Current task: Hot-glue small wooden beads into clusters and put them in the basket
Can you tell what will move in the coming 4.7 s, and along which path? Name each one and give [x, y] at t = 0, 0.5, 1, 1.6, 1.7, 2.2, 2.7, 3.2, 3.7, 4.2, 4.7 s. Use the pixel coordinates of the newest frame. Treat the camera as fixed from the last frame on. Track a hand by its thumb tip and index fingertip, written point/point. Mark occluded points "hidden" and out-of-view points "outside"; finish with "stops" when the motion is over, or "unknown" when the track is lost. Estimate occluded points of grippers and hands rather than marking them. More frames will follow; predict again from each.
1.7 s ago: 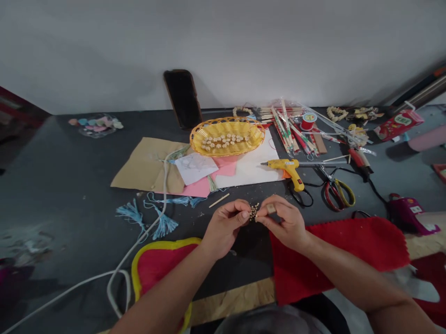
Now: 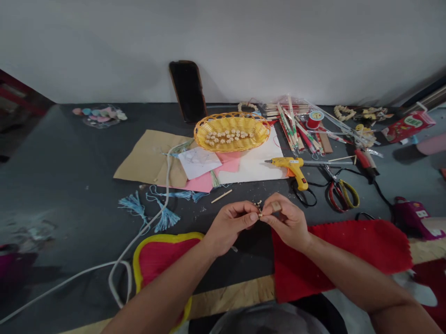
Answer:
left hand: [259, 215]/[258, 216] [260, 216]/[257, 219] [260, 217]/[258, 222] [261, 217]/[258, 222] [260, 217]/[258, 222] [260, 217]/[257, 222] [259, 217]/[258, 220] [259, 216]/[259, 220] [260, 216]/[260, 221] [261, 217]/[259, 223] [262, 220]/[259, 225]

